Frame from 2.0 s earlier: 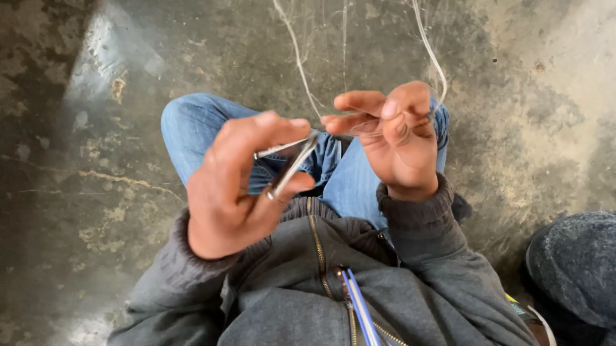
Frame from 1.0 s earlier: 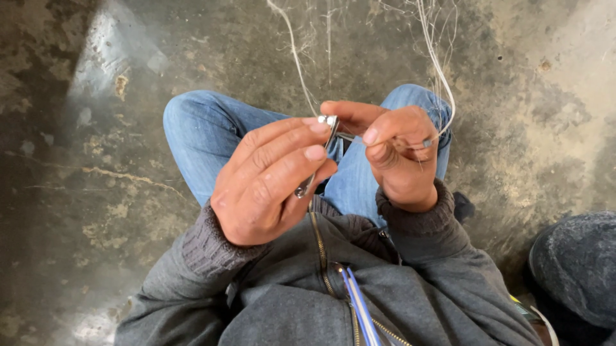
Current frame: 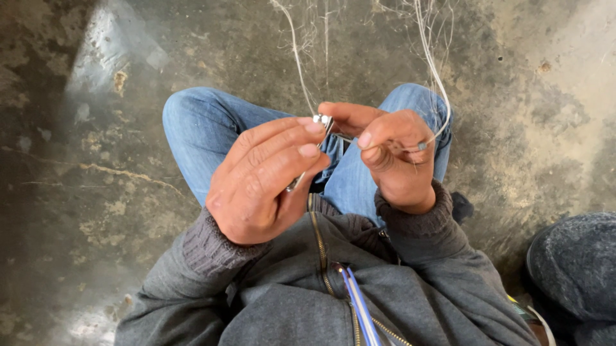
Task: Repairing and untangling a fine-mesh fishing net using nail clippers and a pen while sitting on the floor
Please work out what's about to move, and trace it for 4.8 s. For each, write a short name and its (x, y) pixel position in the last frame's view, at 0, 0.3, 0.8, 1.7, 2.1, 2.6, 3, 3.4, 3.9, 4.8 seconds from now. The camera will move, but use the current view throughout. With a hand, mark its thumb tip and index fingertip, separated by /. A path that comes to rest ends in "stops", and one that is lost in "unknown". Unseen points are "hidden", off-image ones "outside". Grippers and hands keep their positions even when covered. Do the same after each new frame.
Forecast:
metal nail clippers: (319, 142) (267, 161) (337, 147) (320, 141) (316, 134) (313, 158) (298, 129) (294, 137) (295, 141) (318, 162)
fine-mesh fishing net with white cord: (358, 77) (363, 73) (374, 72) (362, 72) (370, 74) (384, 73) (362, 78) (354, 77) (359, 78) (372, 77)
left hand: (322, 157)/(312, 150) (285, 145)/(291, 130) (348, 143)/(361, 115) (337, 128)/(343, 67) (328, 123)/(336, 71) (344, 135)/(360, 109) (329, 120)/(346, 115) (333, 129)/(336, 135) (335, 129)/(341, 123) (337, 176)/(349, 130)
right hand: (367, 151)/(366, 143) (403, 127)/(398, 122) (391, 117)/(388, 109) (378, 127)/(367, 96) (378, 118)/(365, 122) (428, 121)/(409, 133) (417, 116)/(396, 132) (410, 126)/(406, 101) (411, 124)/(406, 116) (428, 129)/(406, 139)

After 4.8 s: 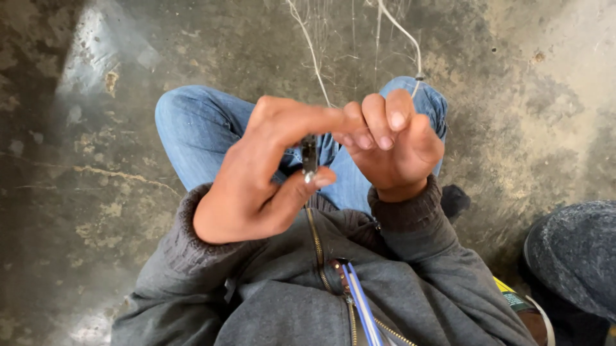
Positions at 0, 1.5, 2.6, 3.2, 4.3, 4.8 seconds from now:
metal nail clippers: (309, 157) (329, 141) (327, 146) (324, 132) (323, 136) (320, 127)
fine-mesh fishing net with white cord: (361, 69) (351, 75) (349, 75) stops
left hand: (329, 170)/(339, 123) (330, 148)/(315, 99) (327, 161)/(311, 98) (319, 140)/(309, 101) (315, 144)/(310, 100) (311, 131)/(307, 98)
right hand: (419, 121)/(397, 131) (393, 148)/(382, 148) (389, 151)/(380, 149) (385, 149)/(375, 149) (383, 152)/(372, 152) (381, 154)/(368, 154)

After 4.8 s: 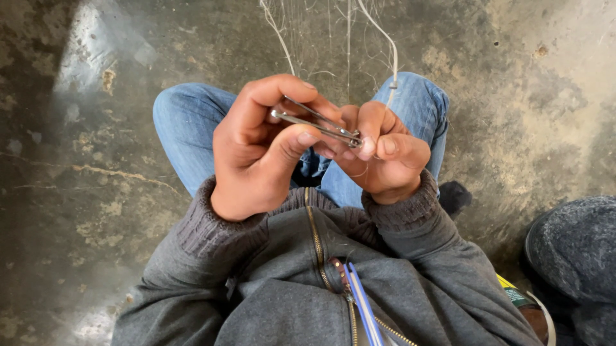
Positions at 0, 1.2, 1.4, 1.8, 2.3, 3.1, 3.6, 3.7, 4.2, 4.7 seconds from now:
metal nail clippers: (319, 125) (280, 122) (250, 115) (239, 136) (263, 149) (303, 170) (328, 160) (328, 159) (326, 153) (319, 141)
fine-mesh fishing net with white cord: (345, 72) (348, 70) (330, 67) (322, 66) (320, 66) (372, 66) (385, 67) (386, 67) (376, 67) (373, 68)
left hand: (309, 130)/(305, 95) (267, 121)/(278, 65) (228, 110)/(243, 55) (219, 131)/(228, 77) (250, 153)/(258, 95) (332, 182)/(298, 123) (336, 177)/(316, 111) (336, 178)/(317, 106) (334, 171)/(319, 102) (330, 156)/(310, 105)
right hand: (381, 152)/(368, 152) (392, 108)/(380, 112) (382, 95)/(369, 100) (360, 120)/(361, 113) (417, 93)/(402, 100) (404, 135)/(404, 127) (398, 138)/(399, 133) (396, 141)/(398, 132) (387, 138)/(385, 134) (382, 138)/(382, 135)

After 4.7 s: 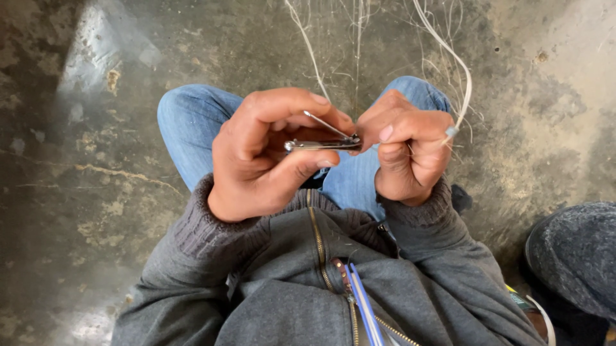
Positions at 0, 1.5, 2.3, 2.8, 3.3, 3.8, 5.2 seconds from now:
metal nail clippers: (325, 143) (257, 210) (253, 207) (246, 202) stops
fine-mesh fishing net with white cord: (380, 72) (345, 32) (249, 9) (276, 40) (277, 37) (313, 51) (323, 59)
left hand: (337, 158)/(319, 108) (253, 217)/(252, 196) (219, 107)/(241, 123) (185, 96)/(207, 110) (203, 101)/(223, 113) (234, 98)/(256, 110) (244, 85)/(262, 99)
right hand: (389, 141)/(388, 138) (408, 88)/(391, 78) (341, 36)/outside (354, 36)/(339, 34) (497, 38)/(383, 56) (531, 63)/(455, 42) (488, 81)/(433, 71)

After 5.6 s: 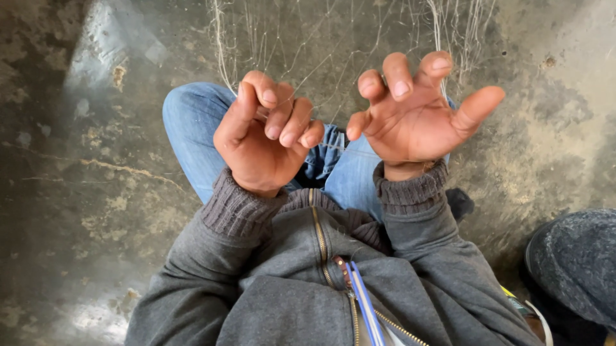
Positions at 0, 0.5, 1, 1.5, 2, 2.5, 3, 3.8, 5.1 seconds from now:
blue pen-like netting needle: (365, 305) (365, 305) (365, 305) (365, 305) (368, 311) (308, 208) (251, 110) (236, 135) (239, 87)
fine-mesh fishing net with white cord: (332, 67) (309, 70) (271, 62) (307, 62) (343, 52) (294, 53) (277, 53) (291, 59) (279, 44)
left hand: (251, 89)/(268, 102) (245, 96)/(262, 109) (238, 97)/(258, 108) (246, 86)/(264, 91) (325, 232)/(352, 201) (475, 207)/(485, 207) (261, 106)/(260, 96) (253, 127)/(258, 118) (228, 86)/(231, 74)
right hand: (497, 90)/(441, 70) (459, 77)/(406, 15) (320, 123)/(311, 119) (386, 101)/(375, 99) (379, 103)/(372, 99) (324, 97)/(325, 92) (301, 122)/(295, 99) (328, 98)/(314, 103) (309, 98)/(299, 102)

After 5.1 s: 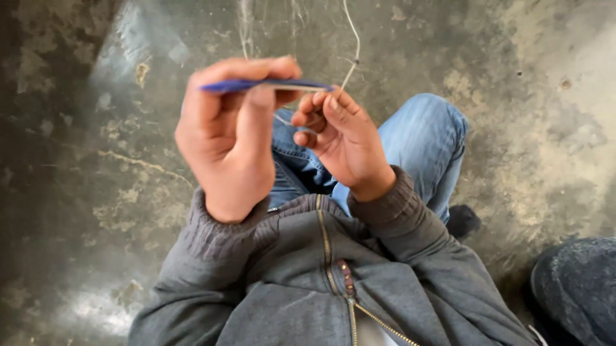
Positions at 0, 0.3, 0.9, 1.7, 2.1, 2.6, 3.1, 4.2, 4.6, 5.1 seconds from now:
blue pen-like netting needle: (267, 86) (253, 113) (251, 140) (256, 148) (246, 155) (188, 180) (187, 182) (411, 212) (328, 192) (312, 145)
fine-mesh fishing net with white cord: (303, 48) (306, 59) (304, 71) (299, 75) (306, 76) (325, 74) (335, 75) (336, 67) (325, 72) (337, 73)
left hand: (257, 83)/(261, 73) (241, 112)/(242, 101) (241, 141)/(241, 128) (246, 149)/(247, 137) (251, 162)/(264, 147) (190, 185)/(204, 175) (189, 183)/(201, 175) (381, 187)/(397, 193) (308, 194)/(314, 172) (296, 148)/(303, 144)
right hand: (328, 102)/(318, 105) (330, 112)/(327, 106) (318, 124)/(337, 120) (315, 128)/(334, 116) (323, 122)/(337, 108) (342, 120)/(360, 110) (350, 119)/(368, 107) (354, 128)/(369, 113) (347, 128)/(364, 116) (344, 133)/(372, 126)

